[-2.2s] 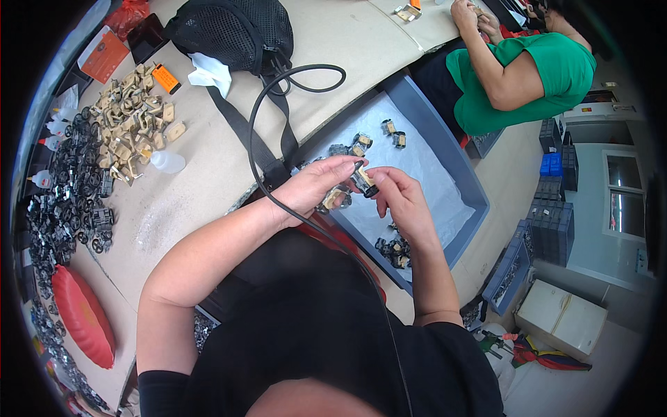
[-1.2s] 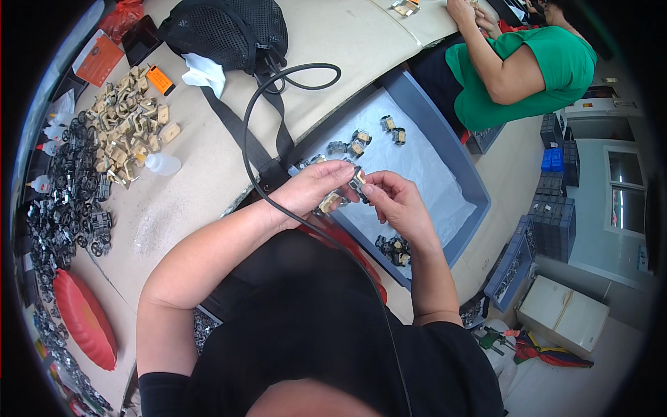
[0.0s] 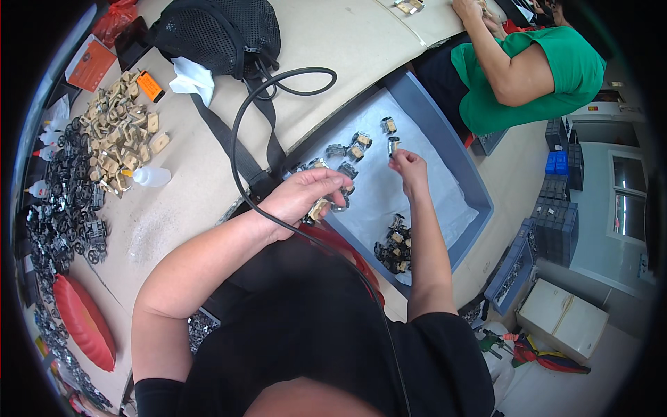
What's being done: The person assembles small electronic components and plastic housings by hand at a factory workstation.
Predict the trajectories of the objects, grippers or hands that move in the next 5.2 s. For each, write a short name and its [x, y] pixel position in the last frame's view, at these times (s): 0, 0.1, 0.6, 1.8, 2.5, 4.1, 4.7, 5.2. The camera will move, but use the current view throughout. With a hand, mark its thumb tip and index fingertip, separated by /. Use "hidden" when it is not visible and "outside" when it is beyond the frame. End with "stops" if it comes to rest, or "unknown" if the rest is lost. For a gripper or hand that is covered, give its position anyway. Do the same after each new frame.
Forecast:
black and tan toy car: [394, 147] [378, 160] [326, 254] [377, 257] [369, 265] hidden hidden hidden
black and tan toy car: [389, 125] [389, 125] [389, 125] [389, 125] [389, 125] [389, 125] [387, 129] [357, 193]
black and tan toy car: [318, 210] [318, 208] [324, 209] [333, 194] [333, 203] [323, 187] [319, 184] [325, 206]
left hand: [342, 181]/[352, 185] [339, 176]/[348, 176] [347, 172]/[360, 183] [352, 208]/[359, 181] [351, 218]/[357, 200] [352, 197]/[354, 186] [350, 193]/[354, 181] [349, 176]/[358, 169]
right hand: [395, 155]/[395, 155] [389, 164]/[387, 161] [371, 203]/[364, 188] [366, 209]/[369, 190] [365, 220]/[371, 205] [392, 159]/[396, 157] [391, 136]/[389, 134] [372, 196]/[364, 181]

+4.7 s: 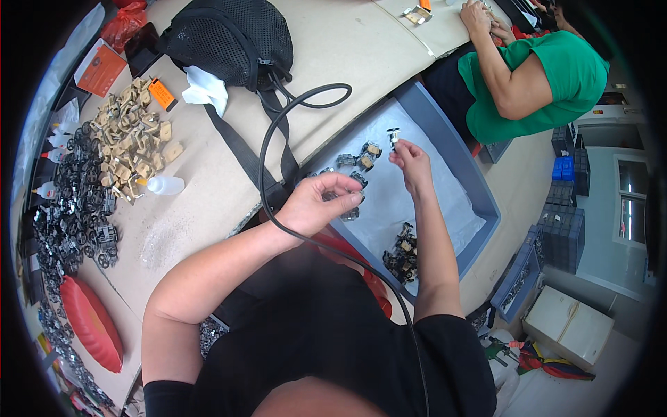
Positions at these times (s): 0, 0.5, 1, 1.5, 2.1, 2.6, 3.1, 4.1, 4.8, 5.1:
black and tan toy car: [395, 140] [367, 216] [368, 216] [372, 215] [372, 213] [372, 207] [367, 205] [366, 198] [375, 192] [423, 166]
black and tan toy car: [329, 195] [335, 217] [337, 217] [337, 219] [337, 219] [337, 216] [338, 212] [338, 210] [352, 212] [356, 201]
left hand: [360, 204]/[363, 193] [358, 188]/[368, 180] [358, 186]/[370, 183] [359, 187]/[371, 186] [362, 191]/[375, 186] [360, 187]/[373, 180] [358, 177]/[373, 177] [357, 176]/[374, 176] [384, 185]/[393, 170] [379, 169]/[392, 170]
right hand: [399, 145]/[396, 143] [381, 207]/[373, 192] [387, 207]/[381, 189] [385, 210]/[380, 193] [385, 214]/[382, 194] [385, 207]/[381, 190] [384, 204]/[379, 186] [382, 202]/[379, 184] [396, 200]/[397, 182] [441, 174]/[440, 157]

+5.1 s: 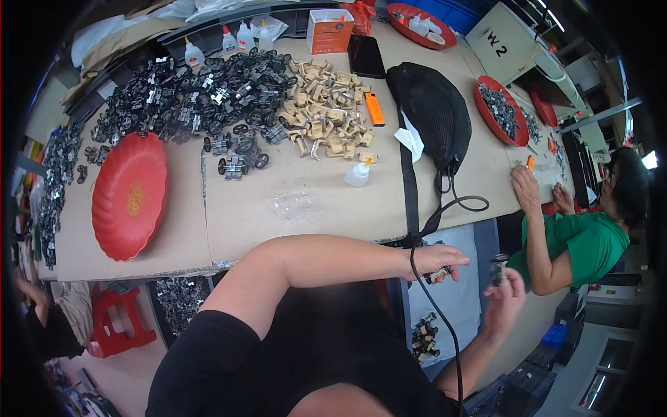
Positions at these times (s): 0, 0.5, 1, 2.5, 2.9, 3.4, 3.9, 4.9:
black and tan toy car: [499, 270] [363, 116] [333, 120] stops
black and tan toy car: [438, 274] [431, 271] [429, 274] [427, 270] [429, 270] [428, 274] [426, 273] [420, 268]
left hand: [468, 261]/[467, 267] [451, 272]/[456, 263] [450, 273]/[455, 267] [450, 259]/[455, 261] [453, 256]/[453, 267] [454, 261]/[450, 273] [453, 257]/[449, 271] [443, 252]/[444, 267]
right hand: [500, 281]/[503, 271] [373, 127]/[374, 114] [462, 132]/[462, 114] [459, 277]/[465, 267] [461, 274]/[452, 278] [464, 273]/[451, 280] [464, 274]/[453, 275] [462, 268]/[449, 271]

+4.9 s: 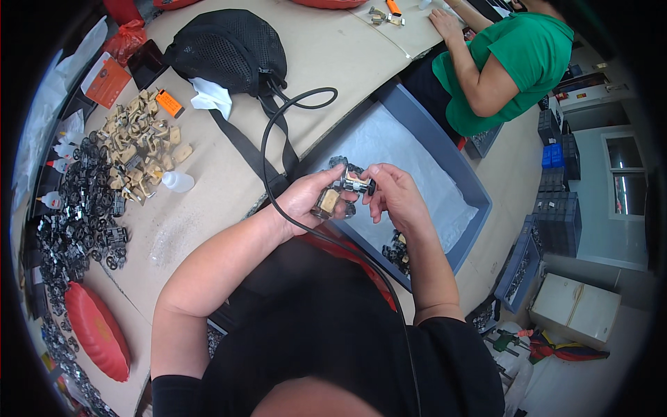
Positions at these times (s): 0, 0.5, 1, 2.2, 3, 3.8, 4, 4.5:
black and tan toy car: [357, 183] [409, 230] hidden hidden hidden hidden hidden hidden
black and tan toy car: hidden [354, 172] [356, 168] [352, 182] [369, 188] [367, 194] [367, 195] [379, 190]
black and tan toy car: [327, 201] [325, 197] [324, 198] [334, 203] [335, 189] [336, 193] [336, 193] [328, 183]
left hand: [340, 166]/[355, 180] [338, 171]/[347, 178] [338, 171]/[346, 178] [359, 179]/[363, 170] [361, 204]/[364, 179] [361, 210]/[361, 190] [362, 212]/[362, 192] [353, 188]/[352, 170]
right hand: [374, 168]/[364, 180] [405, 222]/[413, 229] [361, 173]/[360, 166] [380, 180]/[357, 174] [377, 177]/[361, 181] [382, 187]/[372, 186] [382, 189]/[372, 189] [394, 186]/[386, 187]

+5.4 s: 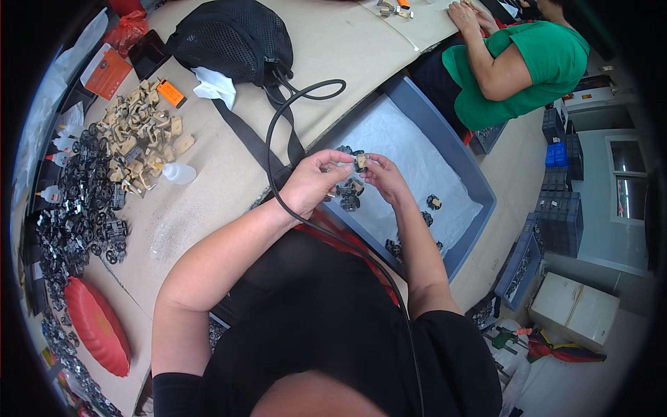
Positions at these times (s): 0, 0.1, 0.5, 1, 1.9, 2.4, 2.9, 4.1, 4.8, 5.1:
black and tan toy car: [361, 162] [366, 162] [372, 182] [371, 181] [376, 180] [365, 180] [373, 183] [373, 201] [370, 206] [389, 187]
black and tan toy car: [329, 192] [330, 192] [340, 181] [339, 181] [339, 181] [338, 194] [339, 179] [349, 199] [341, 185] [338, 179]
left hand: [353, 171]/[354, 165] [353, 172]/[354, 160] [368, 197]/[374, 165] [368, 190]/[372, 164] [369, 187]/[372, 164] [362, 176]/[369, 162] [366, 184]/[375, 162] [368, 212]/[367, 193] [365, 217]/[367, 198] [359, 187]/[359, 162]
right hand: [369, 165]/[364, 159] [377, 162]/[365, 157] [379, 172]/[362, 174] [379, 173]/[362, 175] [384, 177]/[368, 167] [382, 180]/[376, 163] [390, 177]/[371, 172] [382, 213]/[382, 196] [380, 215]/[380, 200] [391, 199]/[394, 187]

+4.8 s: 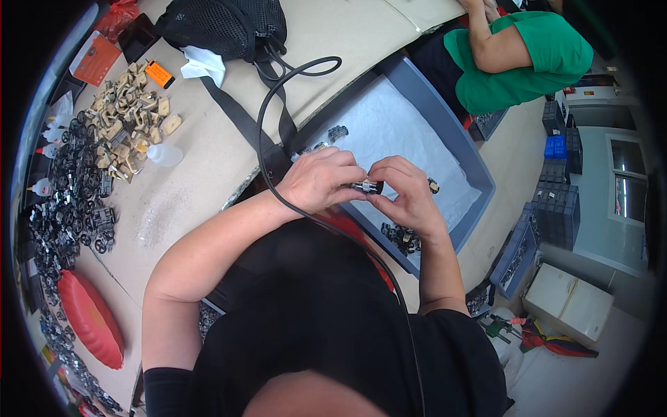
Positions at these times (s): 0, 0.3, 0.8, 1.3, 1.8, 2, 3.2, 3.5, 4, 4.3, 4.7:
black and tan toy car: [366, 187] [386, 168] [420, 202] [420, 202] hidden hidden hidden hidden hidden hidden hidden
black and tan toy car: hidden [353, 168] [353, 168] [353, 168] [371, 149] [369, 153] [367, 158] [367, 159] [366, 162] [365, 167] [363, 171]
black and tan toy car: [335, 165] [332, 159] [325, 152] [323, 151] [325, 152] [331, 156] [334, 157] [335, 158] [335, 159] [337, 164] [340, 170]
left hand: [360, 199]/[362, 179] [354, 167]/[355, 142] [351, 156]/[351, 150] [349, 152]/[349, 151] [351, 153]/[351, 140] [356, 165]/[360, 132] [361, 174]/[364, 146] [362, 174]/[363, 148] [361, 178]/[362, 151] [359, 180]/[358, 153] [355, 184]/[357, 165]
right hand: [376, 197]/[376, 181] [387, 181]/[391, 169] [361, 176]/[365, 169] [368, 172]/[372, 161] [378, 157]/[376, 152] [379, 165]/[375, 151] [380, 166]/[372, 156] [380, 166]/[373, 157] [380, 170]/[372, 159] [381, 169]/[375, 160] [378, 171]/[372, 167]

